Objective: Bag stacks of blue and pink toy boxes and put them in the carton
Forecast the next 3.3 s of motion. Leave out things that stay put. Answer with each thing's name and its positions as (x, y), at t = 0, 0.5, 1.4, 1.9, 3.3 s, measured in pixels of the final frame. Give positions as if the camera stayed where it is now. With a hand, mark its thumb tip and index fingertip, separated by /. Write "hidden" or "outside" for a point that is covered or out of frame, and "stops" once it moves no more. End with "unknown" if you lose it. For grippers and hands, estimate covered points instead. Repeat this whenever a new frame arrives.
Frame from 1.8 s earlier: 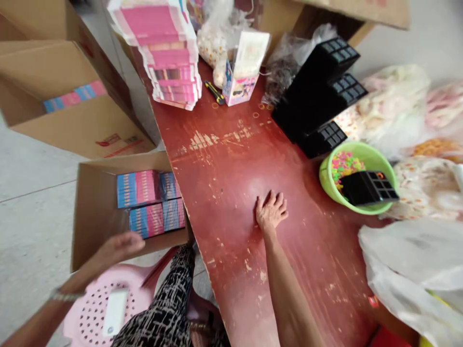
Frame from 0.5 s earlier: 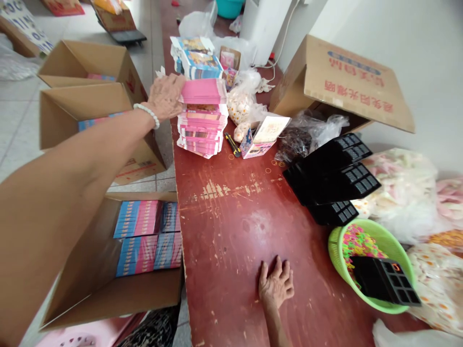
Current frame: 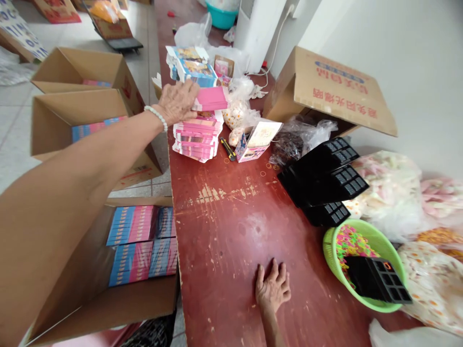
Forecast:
flat pink toy box: (208, 98) (256, 131) (233, 233) (226, 255) (226, 259)
left hand: (196, 113)/(197, 90) (229, 147)/(228, 132) (227, 230)/(221, 227) (209, 286)/(225, 287) (167, 261)/(171, 258)

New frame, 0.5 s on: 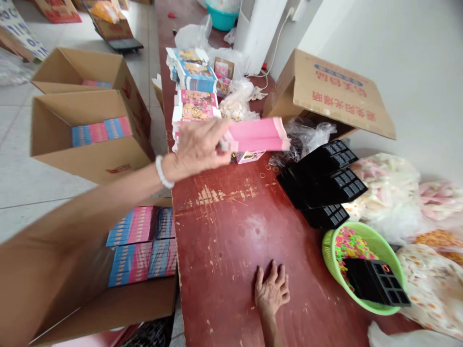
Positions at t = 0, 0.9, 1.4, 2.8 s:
flat pink toy box: (255, 135) (232, 236) (225, 257) (224, 262)
left hand: (228, 152)/(227, 136) (225, 234)/(219, 230) (208, 290)/(223, 291) (165, 265)/(169, 261)

